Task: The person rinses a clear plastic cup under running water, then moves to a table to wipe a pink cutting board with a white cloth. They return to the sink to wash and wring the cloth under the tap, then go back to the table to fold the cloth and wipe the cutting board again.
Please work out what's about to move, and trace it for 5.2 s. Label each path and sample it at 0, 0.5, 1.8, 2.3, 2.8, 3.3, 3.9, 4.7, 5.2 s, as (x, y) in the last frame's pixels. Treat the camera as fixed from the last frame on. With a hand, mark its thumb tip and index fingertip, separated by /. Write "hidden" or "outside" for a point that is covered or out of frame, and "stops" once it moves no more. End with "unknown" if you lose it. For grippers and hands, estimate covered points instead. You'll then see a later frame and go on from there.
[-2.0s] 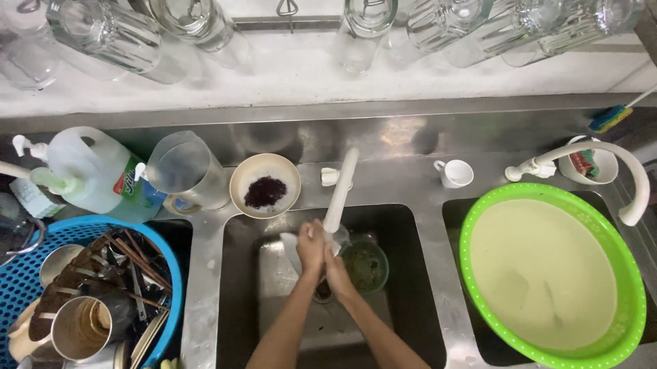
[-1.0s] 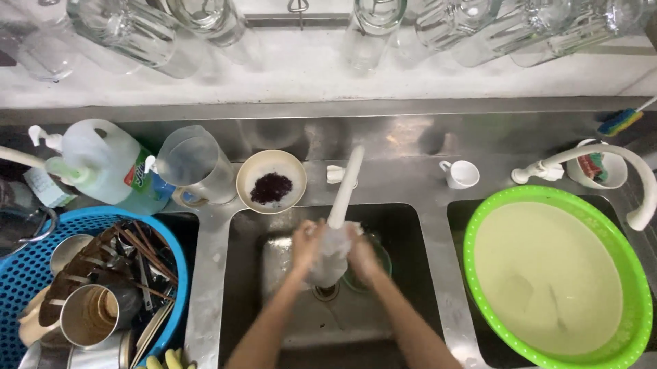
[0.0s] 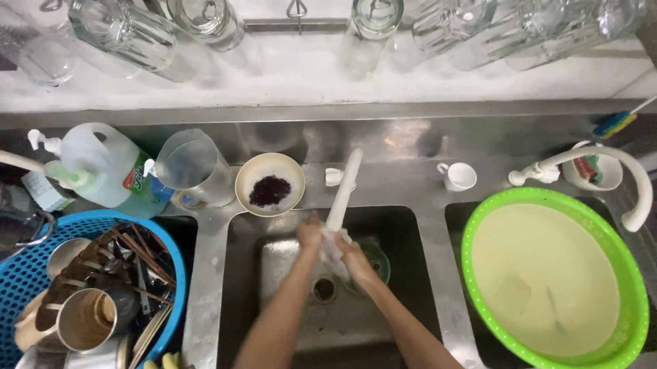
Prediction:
white cloth: (334, 249) (344, 240) (331, 247) (361, 242) (359, 229) (356, 225) (338, 276) (302, 238) (321, 239)
left hand: (314, 217)/(317, 221) (310, 219)/(304, 222) (312, 273)/(314, 271) (330, 225)/(328, 235) (313, 221)/(312, 220) (334, 224)/(337, 229) (331, 228)/(342, 246) (271, 222)/(273, 220) (303, 183)/(303, 182)
right hand: (329, 229)/(333, 239) (381, 216)/(383, 230) (338, 227)/(324, 227) (392, 208)/(370, 219) (378, 197)/(365, 207) (336, 221)/(338, 234) (338, 230)/(339, 239) (333, 210)/(336, 215) (316, 220)/(317, 222)

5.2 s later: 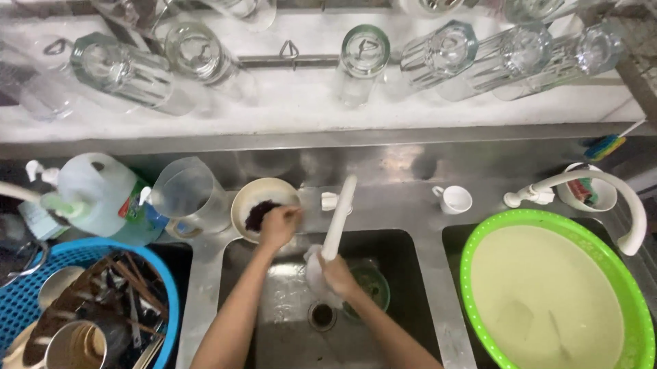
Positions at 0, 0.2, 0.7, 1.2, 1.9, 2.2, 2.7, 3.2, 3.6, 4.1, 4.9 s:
white cloth: (317, 270) (324, 276) (321, 272) (340, 286) (326, 320) (327, 312) (344, 308) (333, 290) (341, 332) (344, 289) (374, 299)
left hand: (299, 211)/(299, 210) (333, 195)/(325, 187) (325, 211)/(330, 200) (327, 286)/(326, 283) (286, 333)/(281, 321) (275, 327)/(264, 331) (266, 301)/(267, 292) (263, 269)/(258, 272) (339, 295)/(342, 306) (352, 312)/(350, 294) (347, 289)/(342, 276)
right hand: (312, 250)/(313, 251) (324, 257)/(317, 255) (314, 256)/(323, 266) (347, 263)/(339, 269) (369, 286)/(363, 280) (385, 268)/(378, 267) (420, 258)/(412, 261) (407, 259)/(401, 263) (350, 290)/(346, 289) (355, 289)/(350, 288) (411, 265)/(405, 263)

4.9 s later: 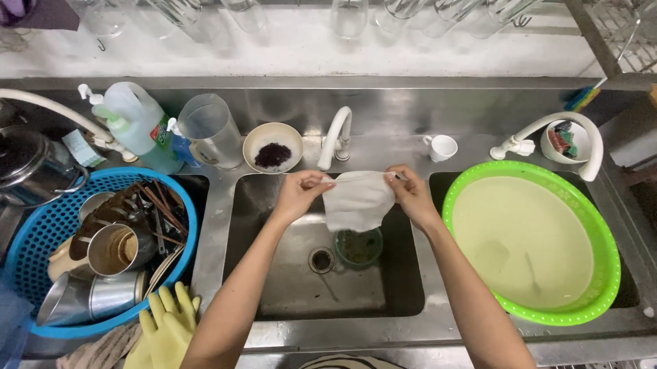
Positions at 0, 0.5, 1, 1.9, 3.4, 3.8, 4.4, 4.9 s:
white cloth: (357, 200) (347, 186) (339, 213) (369, 223) (355, 226) (350, 239) (344, 212) (344, 215)
left hand: (334, 185)/(331, 177) (316, 163)/(321, 156) (333, 165)/(336, 160) (344, 208)/(346, 191) (342, 222)/(337, 215) (340, 230)/(343, 218) (330, 206)/(329, 205) (334, 208)/(335, 201)
right hand: (390, 176)/(386, 175) (380, 169)/(381, 163) (366, 218)/(354, 219) (379, 211)/(377, 212) (373, 209)/(380, 198) (354, 253)/(356, 229) (359, 210)/(359, 214) (358, 212)/(354, 213)

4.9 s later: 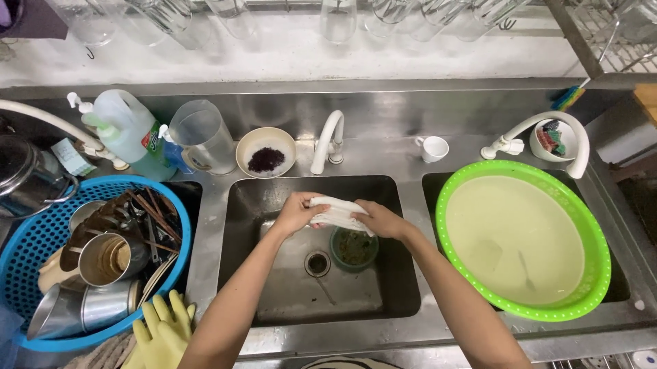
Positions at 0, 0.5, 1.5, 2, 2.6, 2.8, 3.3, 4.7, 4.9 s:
white cloth: (339, 214) (341, 218) (346, 215) (346, 213) (368, 202) (366, 205) (352, 218) (366, 197) (353, 214)
left hand: (329, 208)/(329, 201) (329, 212)/(334, 201) (337, 213)/(339, 205) (347, 203)/(345, 203) (342, 208)/(351, 185) (339, 212)/(361, 189) (337, 215)/(335, 213) (330, 204)/(345, 188) (339, 203)/(357, 205)
right hand: (353, 211)/(349, 213) (345, 229)/(344, 218) (352, 227)/(352, 220) (365, 219)/(358, 202) (359, 202)/(361, 199) (358, 205)/(357, 203) (352, 237)/(349, 218) (357, 199)/(355, 197) (347, 212)/(340, 217)

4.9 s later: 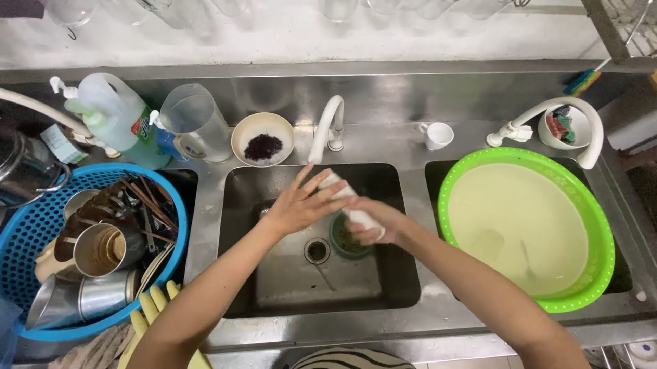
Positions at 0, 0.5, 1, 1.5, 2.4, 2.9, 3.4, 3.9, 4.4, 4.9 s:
white cloth: (351, 205) (336, 215) (336, 213) (333, 209) (326, 206) (329, 218) (350, 183) (344, 231) (325, 204) (326, 196)
left hand: (337, 194)/(355, 197) (329, 199)/(323, 202) (320, 207)/(319, 206) (321, 211)/(317, 215) (342, 225)/(329, 222) (340, 234)/(335, 226) (286, 252)/(300, 236) (333, 209)/(343, 219) (314, 203)/(307, 207) (334, 206)/(327, 217)
right hand: (345, 202)/(339, 208) (323, 232)/(325, 227) (332, 231)/(333, 225) (336, 216)/(334, 200) (326, 192)/(320, 191) (343, 212)/(323, 205) (349, 196)/(349, 192) (333, 249)/(335, 249) (327, 213)/(327, 202) (334, 190)/(319, 174)

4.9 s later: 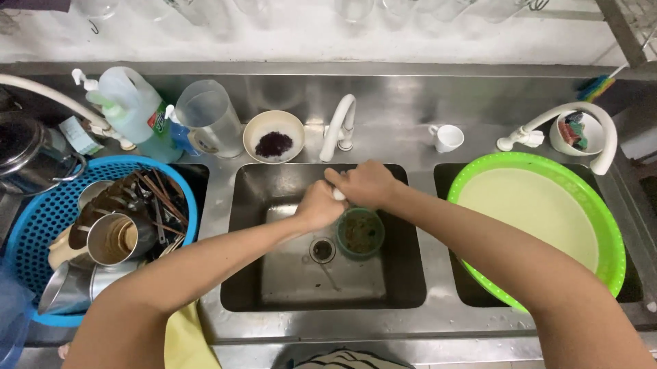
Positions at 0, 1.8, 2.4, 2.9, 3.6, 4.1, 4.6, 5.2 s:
white cloth: (338, 194) (374, 256) (363, 243) (340, 234) (369, 172) (338, 212) stops
left hand: (346, 203)/(339, 215) (316, 237)/(329, 235) (340, 223)/(351, 220) (349, 254)/(344, 248) (341, 193)/(362, 178) (347, 204)/(324, 190) (334, 214)/(319, 218) (341, 216)/(325, 230)
right hand: (346, 188)/(331, 172) (381, 246)/(381, 246) (345, 251)/(344, 244) (349, 229)/(330, 222) (364, 170)/(371, 197) (332, 241)/(339, 240) (345, 214)/(345, 210) (347, 211)/(335, 190)

